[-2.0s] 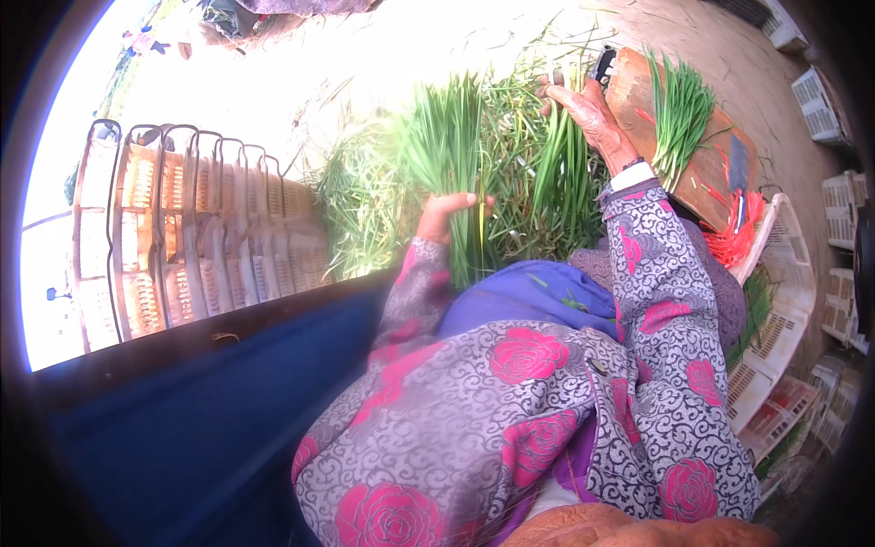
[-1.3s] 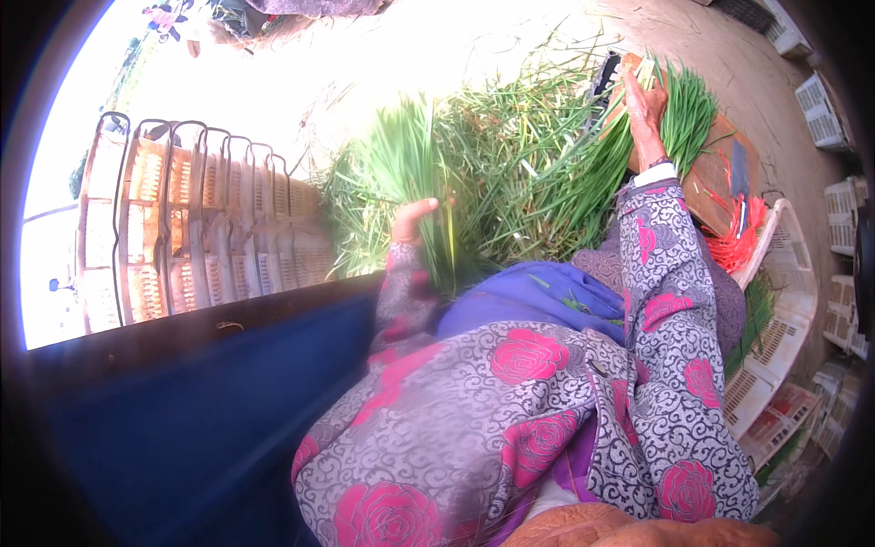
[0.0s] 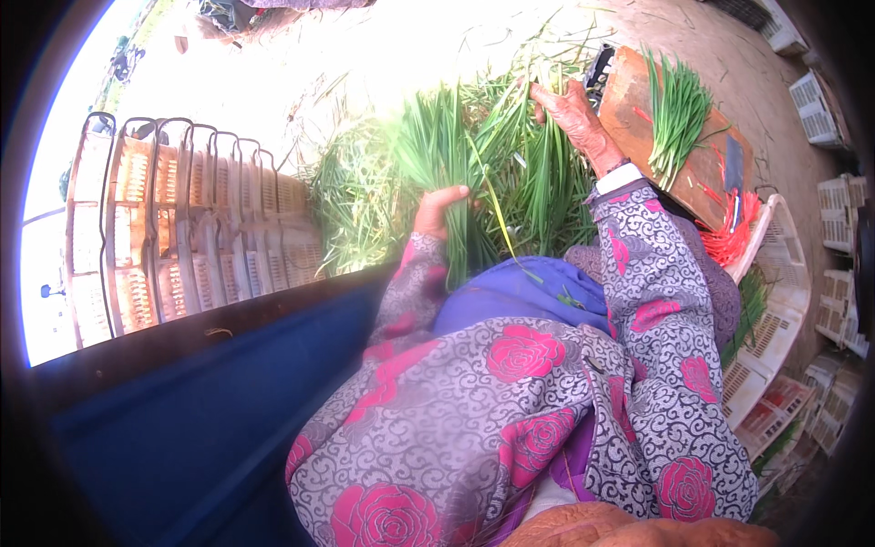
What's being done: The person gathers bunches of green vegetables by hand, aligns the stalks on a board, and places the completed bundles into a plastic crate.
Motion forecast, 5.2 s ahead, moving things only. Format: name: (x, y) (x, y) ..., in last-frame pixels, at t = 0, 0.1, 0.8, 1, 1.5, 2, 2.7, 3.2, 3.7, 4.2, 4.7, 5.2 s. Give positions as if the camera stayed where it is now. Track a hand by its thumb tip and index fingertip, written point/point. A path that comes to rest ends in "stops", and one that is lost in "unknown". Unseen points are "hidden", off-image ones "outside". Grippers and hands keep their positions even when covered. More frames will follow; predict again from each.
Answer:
bunch of green chives: (443, 164) (432, 163) (415, 157) (446, 146) (464, 144) (465, 144) (444, 145) (435, 147) (418, 150) (441, 156) (455, 144) (440, 151)
bunch of green chives: (552, 171) (556, 168) (547, 160) (540, 175) (541, 181) (551, 188) (524, 202) (560, 182) (583, 168) (546, 174) (542, 193) (565, 177)
left hand: (459, 188)/(464, 183) (449, 185)/(454, 179) (442, 172)/(443, 154) (477, 163)/(473, 139) (494, 158)/(485, 137) (495, 165)/(487, 140) (476, 162)/(469, 147) (469, 173)/(456, 152) (450, 174)/(437, 158) (460, 183)/(466, 175) (486, 168)/(480, 145) (470, 176)/(465, 163)
right hand: (529, 87)/(525, 88) (532, 83)/(529, 85) (535, 80)/(521, 80) (514, 99)/(504, 99) (500, 123)/(498, 114) (500, 147)/(497, 139) (485, 157)/(486, 143) (522, 106)/(527, 110) (579, 84)/(581, 91) (518, 103)/(512, 106) (490, 143)/(494, 139) (552, 96)/(548, 93)

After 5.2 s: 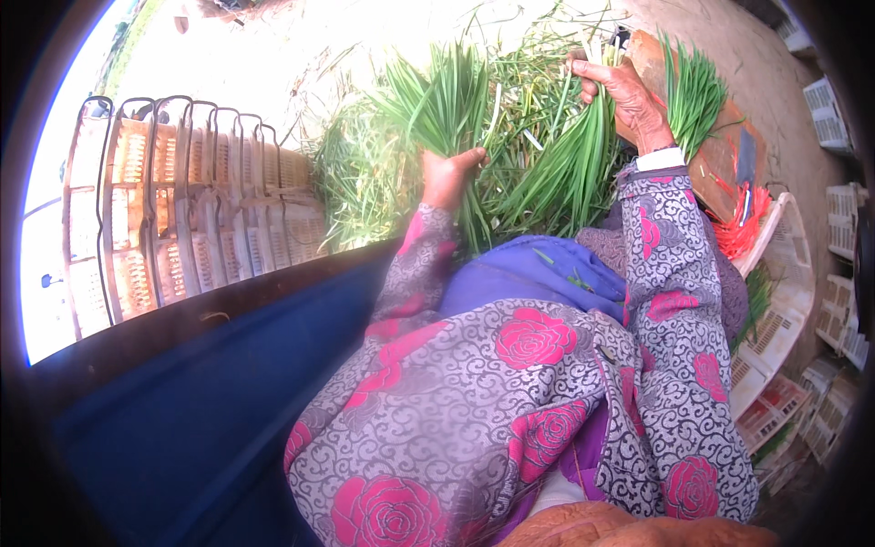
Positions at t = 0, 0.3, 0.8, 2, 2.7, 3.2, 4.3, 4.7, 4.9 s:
bunch of green chives: (577, 157) (539, 170) (574, 152) (549, 153) (525, 175) (597, 150) (576, 155) (586, 140) (580, 144)
left hand: (479, 152)/(474, 139) (486, 155)/(480, 137) (485, 168)/(484, 150) (478, 168)/(488, 164) (483, 147)/(472, 125) (479, 151)/(468, 133) (460, 162)/(469, 153) stops
right hand: (567, 74)/(562, 71) (502, 115)/(502, 110) (539, 77)/(542, 77) (537, 75)/(529, 70) (485, 111)/(498, 112) (567, 75)/(584, 69) (546, 76)/(549, 75) (577, 52)/(591, 35) (524, 82)/(527, 72)

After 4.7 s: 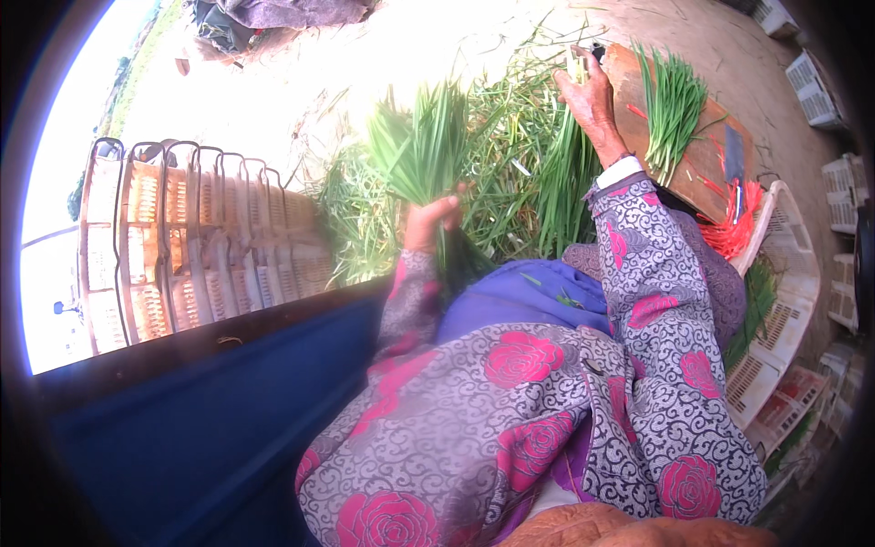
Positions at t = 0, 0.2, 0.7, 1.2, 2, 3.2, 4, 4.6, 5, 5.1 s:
bunch of green chives: (570, 161) (564, 167) (523, 185) (528, 178) (573, 181) (569, 155) (590, 166) (563, 176) (540, 170) (521, 180)
left hand: (455, 197)/(461, 186) (452, 200)/(458, 191) (451, 200)/(462, 188) (451, 197)/(470, 186) (444, 193)/(445, 201) (438, 190)/(447, 182) (441, 189)/(444, 190) (446, 195)/(447, 190) (450, 194)/(449, 186) (460, 195)/(458, 184)
right hand: (554, 77)/(566, 58) (505, 113)/(508, 102) (508, 98)/(506, 97) (524, 94)/(519, 94) (565, 99)/(573, 99) (558, 92)/(555, 94) (581, 96)/(590, 93) (544, 104)/(551, 105) (525, 102)/(526, 100) (509, 102)/(503, 104)

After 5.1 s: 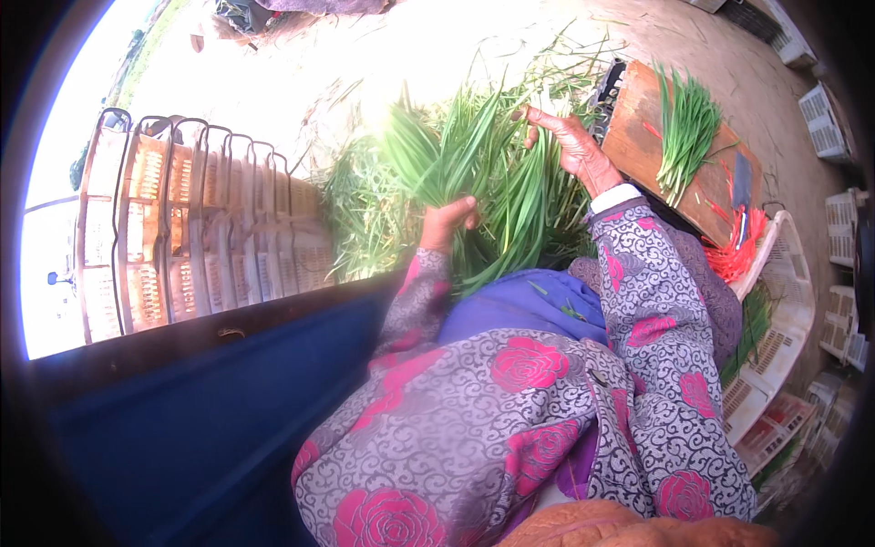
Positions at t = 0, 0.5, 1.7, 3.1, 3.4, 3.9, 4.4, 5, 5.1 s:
bunch of green chives: (440, 172) (453, 173) (437, 173) (402, 169) (417, 163) (436, 173) (438, 172) (432, 163) (438, 164)
bunch of green chives: (533, 189) (545, 188) (561, 190) (565, 188) (566, 188) (526, 187) (563, 182) (583, 175) (587, 169)
left hand: (470, 199)/(468, 188) (462, 197)/(480, 183) (476, 203)/(474, 184) (440, 209)/(444, 193) (445, 211)/(450, 195) (465, 216)/(471, 196) (470, 218)/(474, 196) (456, 185)/(463, 169) (458, 192)/(469, 175)
right hand: (528, 110)/(521, 112) (528, 111)/(525, 113) (549, 113)/(548, 112) (543, 129)/(537, 124) (549, 121)/(551, 120) (526, 111)/(512, 109) (552, 100)/(548, 99) (587, 102)/(595, 103) (583, 97)/(584, 92)

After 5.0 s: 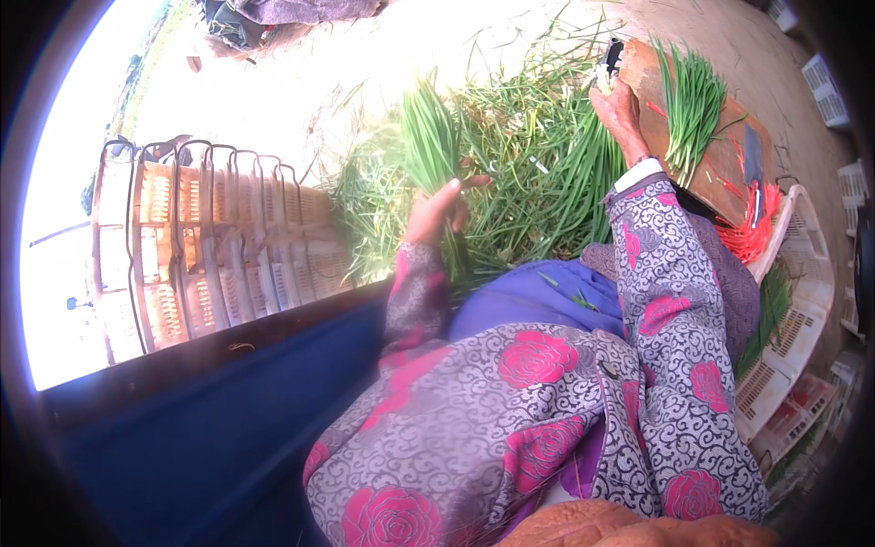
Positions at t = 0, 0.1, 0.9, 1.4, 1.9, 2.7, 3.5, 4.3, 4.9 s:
bunch of green chives: (435, 161) (440, 162) (475, 158) (461, 167) (457, 162) (444, 156) (464, 168) (431, 178) (466, 169)
bunch of green chives: (591, 161) (593, 155) (569, 179) (597, 169) (553, 184) (575, 213) (588, 160) (558, 196) (549, 180)
left hand: (459, 182)/(466, 165) (462, 189)/(473, 170) (490, 183)/(493, 168) (479, 187)/(484, 179) (480, 182)/(477, 167) (472, 178)/(470, 166) (480, 182)/(491, 170) (449, 187)/(450, 191) (481, 187)/(492, 183)
right hand: (587, 86)/(596, 86) (581, 81)/(583, 76) (525, 119)/(525, 115) (566, 112)/(569, 106) (507, 136)/(510, 133) (532, 190)/(533, 187) (556, 93)/(554, 82) (559, 139)/(545, 138) (520, 112)/(526, 106)

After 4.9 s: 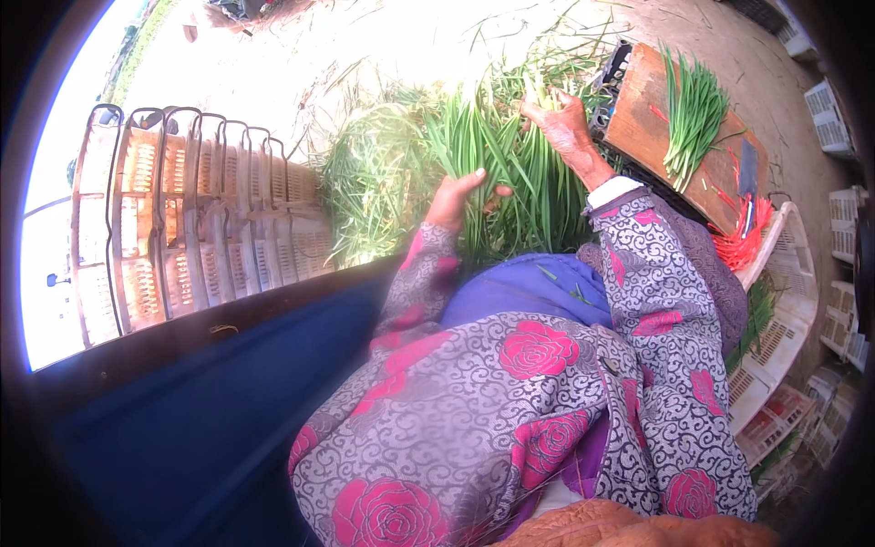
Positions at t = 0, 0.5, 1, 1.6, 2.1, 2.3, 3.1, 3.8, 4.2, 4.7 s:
bunch of green chives: (465, 153) (460, 159) (451, 149) (479, 162) (480, 162) (458, 152) (467, 151) (465, 149) (464, 144) (486, 155)
bunch of green chives: (550, 172) (563, 163) (552, 176) (542, 177) (543, 173) (564, 175) (560, 188) (540, 170) (590, 154) (546, 168)
left hand: (480, 173)/(491, 170) (471, 178)/(482, 170) (468, 169)/(476, 165) (495, 190)/(499, 171) (495, 191)/(499, 180) (482, 176)/(483, 162) (482, 178)/(483, 164) (488, 174)/(483, 155) (471, 165)/(483, 165) (491, 179)/(501, 175)
right hand: (527, 101)/(533, 96) (534, 94)/(531, 82) (530, 102)/(533, 90) (505, 113)/(511, 91) (515, 117)/(511, 103) (536, 107)/(537, 96) (526, 129)/(526, 105) (529, 104)/(528, 97) (597, 86)/(602, 79) (531, 90)/(532, 80)

